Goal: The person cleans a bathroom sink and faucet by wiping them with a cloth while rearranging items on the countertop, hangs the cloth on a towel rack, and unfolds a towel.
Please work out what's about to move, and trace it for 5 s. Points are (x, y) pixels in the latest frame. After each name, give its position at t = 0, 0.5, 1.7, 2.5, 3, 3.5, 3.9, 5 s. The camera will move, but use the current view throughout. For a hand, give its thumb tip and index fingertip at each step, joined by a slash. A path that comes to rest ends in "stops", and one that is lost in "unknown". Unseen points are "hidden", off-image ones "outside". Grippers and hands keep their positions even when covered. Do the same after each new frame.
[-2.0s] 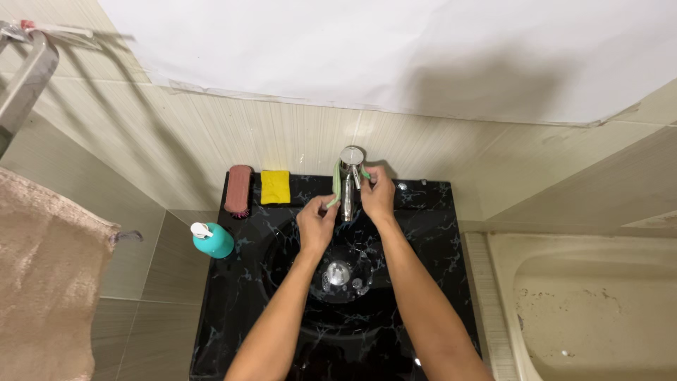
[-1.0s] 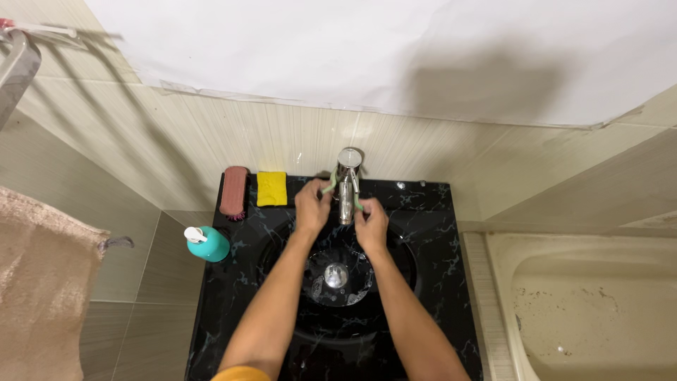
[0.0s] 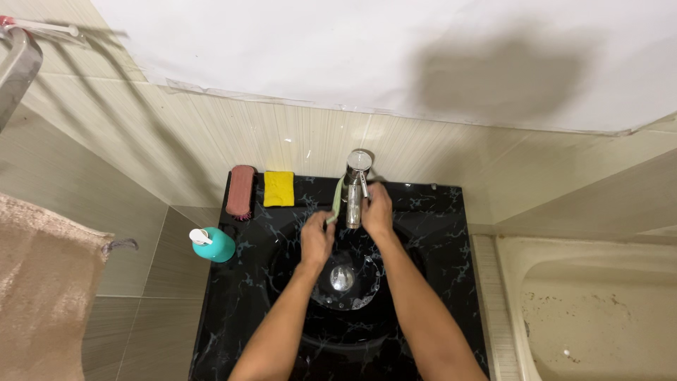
light green cloth: (338, 190) (337, 194) (350, 149) (345, 246) (343, 298) (348, 238) (337, 179) (342, 193)
left hand: (331, 222)/(331, 213) (330, 226)/(333, 219) (323, 167)/(323, 162) (313, 257)/(323, 243) (317, 303)/(315, 295) (307, 242)/(311, 233) (307, 172)/(306, 163) (314, 170)/(320, 169)
right hand: (365, 199)/(368, 194) (368, 198)/(365, 188) (384, 165)/(376, 166) (374, 260)/(369, 248) (363, 309)/(367, 305) (375, 246)/(377, 239) (373, 186)/(374, 179) (382, 190)/(385, 186)

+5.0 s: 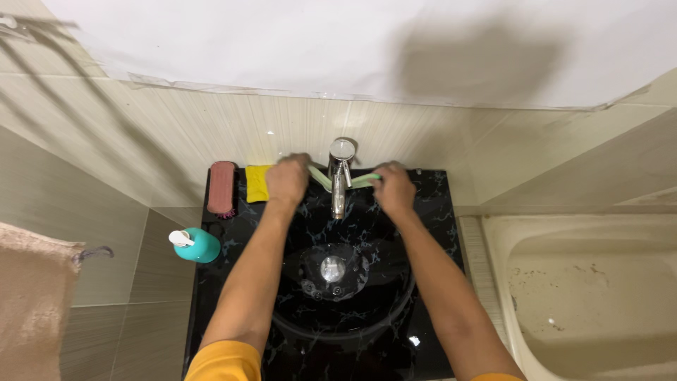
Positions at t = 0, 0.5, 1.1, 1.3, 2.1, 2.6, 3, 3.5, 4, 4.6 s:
light green cloth: (331, 185) (326, 186) (341, 244) (341, 275) (368, 249) (361, 170) (358, 188) (359, 166) (342, 170) (317, 176)
left hand: (302, 163)/(307, 162) (295, 168)/(300, 166) (308, 246)/(317, 239) (309, 265)/(318, 264) (364, 271)/(372, 260) (347, 221)/(341, 198) (346, 219)/(339, 198) (349, 217)/(342, 196) (343, 216)/(337, 196) (321, 177)/(310, 171)
right hand: (372, 180)/(375, 176) (368, 186)/(370, 182) (371, 244)/(366, 237) (369, 283)/(365, 281) (373, 250)/(371, 240) (358, 187)/(363, 163) (362, 200)/(361, 183) (357, 182)/(357, 173) (346, 209)/(343, 209) (355, 219)/(359, 201)

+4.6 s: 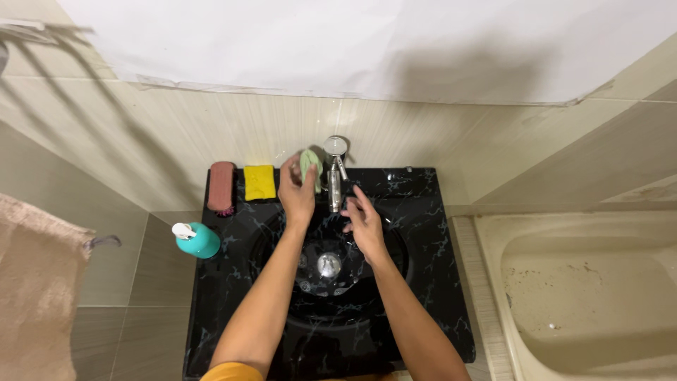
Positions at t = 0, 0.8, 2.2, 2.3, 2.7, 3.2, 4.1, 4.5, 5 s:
light green cloth: (310, 165) (319, 170) (336, 225) (333, 237) (327, 273) (333, 202) (326, 159) (323, 157) (341, 155)
left hand: (313, 166)/(303, 161) (316, 174)/(313, 167) (314, 203)/(315, 209) (320, 222)/(314, 223) (316, 288)/(312, 264) (302, 207)/(308, 198) (289, 139)/(290, 133) (292, 143)/(294, 136) (307, 149)/(304, 140)
right hand: (347, 207)/(350, 189) (329, 205)/(336, 186) (337, 217)/(333, 215) (338, 232)/(335, 231) (349, 277)/(346, 267) (375, 209)/(375, 203) (362, 165)/(362, 160) (362, 158)/(363, 153) (376, 146)/(381, 143)

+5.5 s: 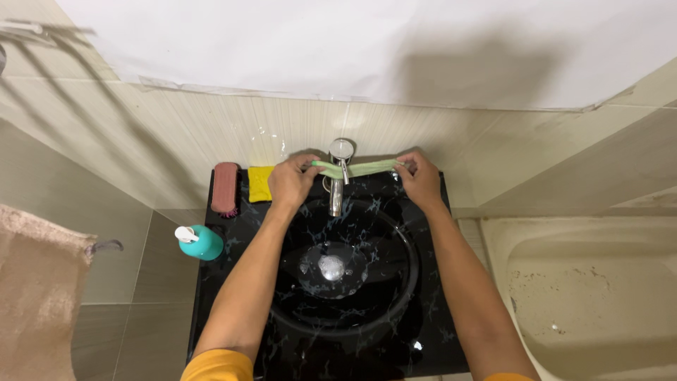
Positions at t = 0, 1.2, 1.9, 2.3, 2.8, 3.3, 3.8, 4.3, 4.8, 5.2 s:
light green cloth: (355, 169) (340, 134) (336, 179) (360, 178) (342, 185) (339, 172) (349, 174) (354, 181) (329, 184) (326, 180)
left hand: (323, 170)/(318, 162) (302, 142)/(296, 143) (336, 203)/(329, 204) (332, 173)/(328, 169) (333, 180)/(331, 176) (324, 200)/(320, 182) (334, 174)/(331, 155) (332, 157)/(341, 147) (327, 171)/(336, 164) (314, 198)/(321, 174)
right hand: (394, 168)/(398, 163) (375, 143)/(378, 136) (366, 169)/(366, 160) (360, 203)/(362, 200) (356, 192)/(356, 180) (325, 178)/(355, 146) (346, 179)/(355, 156) (364, 166)/(358, 152) (356, 186)/(350, 171) (353, 215)/(352, 191)

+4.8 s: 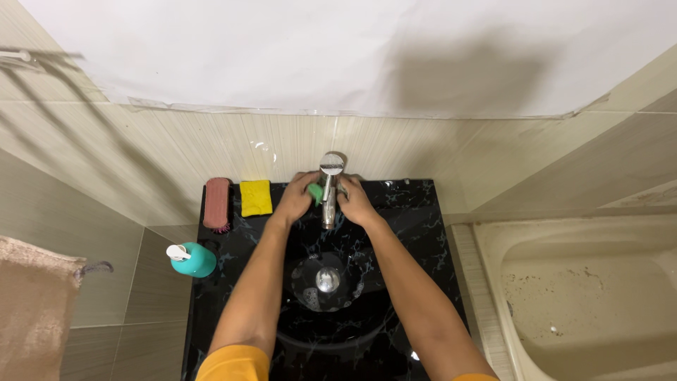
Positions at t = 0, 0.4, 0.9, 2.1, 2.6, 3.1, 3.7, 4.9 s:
light green cloth: (315, 192) (311, 188) (344, 277) (350, 180) (410, 187) (421, 201) (352, 222) (356, 250)
left hand: (312, 178)/(320, 171) (300, 208)/(306, 183) (336, 286)/(341, 267) (306, 247)/(302, 230) (302, 275)/(304, 256) (321, 307)/(329, 289) (291, 307)/(288, 292) (283, 311)/(279, 304)
right hand: (342, 191)/(336, 176) (341, 220)/(339, 196) (345, 283)/(345, 274) (331, 203)/(341, 179) (409, 205)/(419, 183) (422, 215)/(429, 191) (367, 242)/(340, 226) (373, 262)/(358, 253)

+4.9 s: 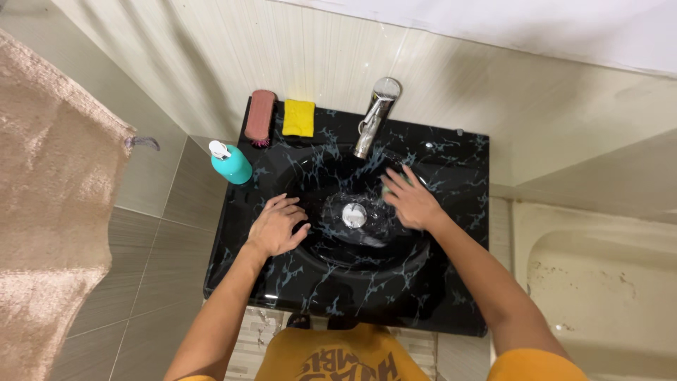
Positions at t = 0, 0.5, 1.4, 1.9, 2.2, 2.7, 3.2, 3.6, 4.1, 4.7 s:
light green cloth: (389, 188) (410, 220) (457, 291) (346, 266) (315, 249) (342, 242) stops
left hand: (306, 227)/(303, 221) (307, 246)/(310, 228) (292, 280)/(293, 250) (282, 278)/(282, 249) (276, 284)/(269, 253) (305, 308)/(302, 276) (335, 316)/(326, 271) (264, 292)/(246, 255) (242, 289)/(219, 315) (340, 302)/(327, 300)
right hand: (402, 206)/(389, 193) (321, 263)/(327, 247) (443, 288)/(455, 283) (286, 302)/(303, 268) (258, 306)/(268, 261) (467, 324)/(482, 300) (333, 299)/(345, 269) (403, 293)/(421, 268) (467, 311)/(481, 344) (352, 304)/(340, 296)

